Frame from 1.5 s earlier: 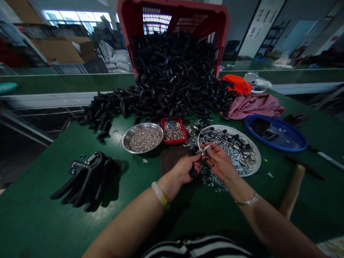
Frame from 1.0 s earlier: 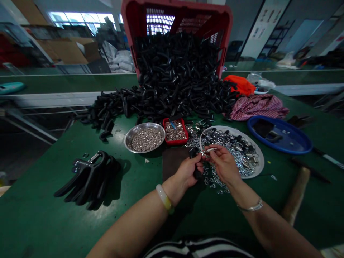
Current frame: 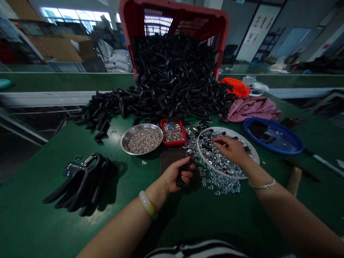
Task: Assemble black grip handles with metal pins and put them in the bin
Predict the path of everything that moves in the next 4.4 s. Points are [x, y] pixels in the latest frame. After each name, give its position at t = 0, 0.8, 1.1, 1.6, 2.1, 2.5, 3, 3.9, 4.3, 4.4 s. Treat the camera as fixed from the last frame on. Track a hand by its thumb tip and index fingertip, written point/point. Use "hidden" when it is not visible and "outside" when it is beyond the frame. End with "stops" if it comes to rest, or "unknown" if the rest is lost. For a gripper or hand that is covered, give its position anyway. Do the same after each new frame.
black grip handle: [182, 172] [187, 169] [189, 169] [177, 181] [147, 191] [158, 181] [172, 174] [179, 167] [178, 168] [177, 170]
adjusting screw with black knob: hidden hidden hidden hidden hidden hidden hidden [213, 147] [190, 153] [188, 156]
left hand: [189, 158]/[193, 161] [189, 153]/[192, 161] [191, 155]/[195, 162] [181, 164]/[185, 172] [149, 173]/[153, 180] [158, 164]/[163, 168] [173, 156]/[178, 162] [181, 149]/[185, 155] [179, 150]/[185, 158] [177, 151]/[185, 160]
right hand: [212, 148]/[209, 146] [211, 157]/[210, 159] [199, 157]/[195, 154] [177, 153]/[173, 151] [154, 158]/[155, 159] [162, 163]/[159, 161] [174, 159]/[175, 157] [214, 151]/[212, 147] [194, 158]/[192, 153] [190, 161]/[188, 156]

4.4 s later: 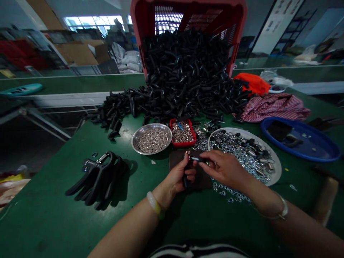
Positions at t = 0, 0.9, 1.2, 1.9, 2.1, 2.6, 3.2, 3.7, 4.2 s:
black grip handle: [187, 172] [184, 170] [184, 172] [183, 174] [183, 173] [170, 200] [149, 180] [170, 177] [172, 178]
metal spring: hidden [145, 183] [145, 183] [145, 183] [145, 183] [145, 183] [166, 162] [178, 162] [180, 162]
adjusting screw with black knob: [199, 159] [192, 159] [193, 157] [191, 163] [190, 162] [174, 210] [153, 183] [174, 178] [175, 178]
left hand: [186, 153]/[194, 163] [189, 155]/[189, 161] [189, 155]/[187, 160] [190, 157]/[187, 164] [192, 160]/[188, 164] [177, 227]/[176, 195] [160, 192]/[154, 178] [178, 188]/[177, 172] [180, 189]/[178, 176]
right hand: [201, 164]/[198, 159] [194, 160]/[193, 159] [192, 157]/[196, 163] [194, 158]/[197, 174] [193, 160]/[196, 173] [164, 178]/[161, 175] [163, 162]/[161, 160] [178, 161]/[174, 156] [178, 162]/[179, 160]

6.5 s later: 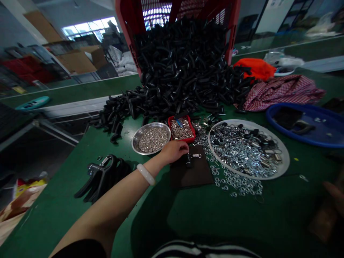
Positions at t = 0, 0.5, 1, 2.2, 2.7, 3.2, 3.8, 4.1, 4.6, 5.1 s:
black grip handle: [183, 162] [183, 162] [182, 160] [181, 157] [196, 154] [196, 165] [191, 165] stops
black grip handle: hidden hidden hidden hidden hidden [113, 139] [153, 165] [173, 162] [177, 161] [181, 160]
metal spring: [196, 156] [196, 156] [196, 156] [193, 150] hidden hidden [194, 146] [197, 149] [197, 147] [194, 148]
adjusting screw with black knob: [189, 162] [189, 162] [189, 161] [188, 158] [202, 157] [204, 163] hidden hidden hidden hidden
left hand: [188, 151]/[188, 151] [189, 152]/[189, 153] [189, 169]/[184, 151] [191, 167]/[180, 150] [207, 167]/[193, 146] [112, 146]/[115, 140] [160, 134]/[166, 132] [178, 136]/[185, 138] [182, 133]/[191, 137] [184, 133]/[189, 143]

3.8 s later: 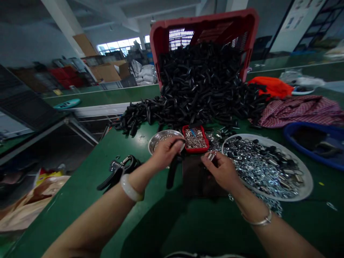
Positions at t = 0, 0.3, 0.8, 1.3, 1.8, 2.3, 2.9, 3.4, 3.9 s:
black grip handle: [208, 173] [208, 175] [208, 176] [207, 176] [207, 177] [208, 178] [207, 186] [207, 183] [204, 178]
black grip handle: [173, 169] [192, 169] [196, 168] [198, 167] [197, 168] [197, 169] [198, 175] [197, 174] [196, 165]
left hand: [181, 141]/[185, 140] [198, 145]/[203, 148] [202, 142]/[209, 147] [202, 143]/[205, 152] [208, 145]/[207, 155] [204, 148]/[206, 157] [206, 151]/[209, 159] [205, 151]/[208, 160] [203, 147]/[207, 143]
right hand: [202, 157]/[203, 160] [205, 159]/[208, 164] [205, 157]/[205, 155] [202, 156]/[204, 161] [203, 160]/[208, 166] [205, 162]/[205, 165] [204, 167]/[206, 173] [206, 167]/[207, 170] [201, 160]/[204, 166]

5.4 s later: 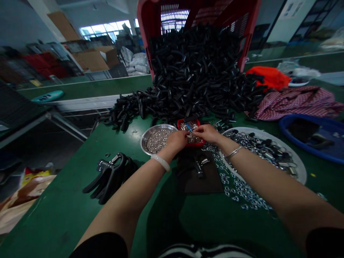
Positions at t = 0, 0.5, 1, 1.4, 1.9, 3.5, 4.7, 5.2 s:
black grip handle: [189, 171] [189, 171] [189, 171] [189, 171] [189, 171] [194, 168] [194, 170] [194, 165]
black grip handle: [187, 158] [187, 158] [187, 158] [187, 158] [187, 158] [198, 158] stops
adjusting screw with black knob: [199, 171] [199, 171] [199, 171] [199, 171] [199, 171] [201, 170] [200, 172] [198, 164]
small metal pin: hidden hidden hidden [191, 137] [197, 159] hidden hidden hidden
left hand: [188, 137]/[188, 134] [191, 140]/[190, 138] [187, 138]/[186, 136] [189, 135]/[189, 136] [197, 155]/[195, 154] [205, 180]/[197, 152] [202, 181]/[198, 153] [203, 170]/[198, 158]
right hand: [193, 133]/[192, 134] [211, 151]/[207, 151] [214, 151]/[209, 149] [209, 156]/[208, 157] [209, 159]/[206, 157] unknown

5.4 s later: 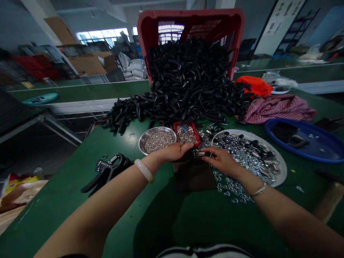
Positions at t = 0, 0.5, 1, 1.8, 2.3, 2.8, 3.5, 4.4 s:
black grip handle: [192, 164] [191, 169] [188, 170] [186, 171] stops
metal spring: [201, 153] [197, 156] stops
adjusting screw with black knob: [192, 161] [190, 155] stops
small blue screwdriver: [185, 130] [185, 130] [184, 129] [207, 148] [205, 149] [200, 147] [204, 150] [203, 145]
left hand: [193, 144]/[191, 158] [186, 154]/[183, 148] [189, 158]/[186, 147] stops
right hand: [202, 157]/[197, 151] [198, 157]/[197, 155] [186, 133]/[184, 130] [199, 151]/[201, 149] [197, 153]/[200, 150] [192, 151]/[196, 150] [195, 154]/[197, 151] [196, 151]/[199, 146]

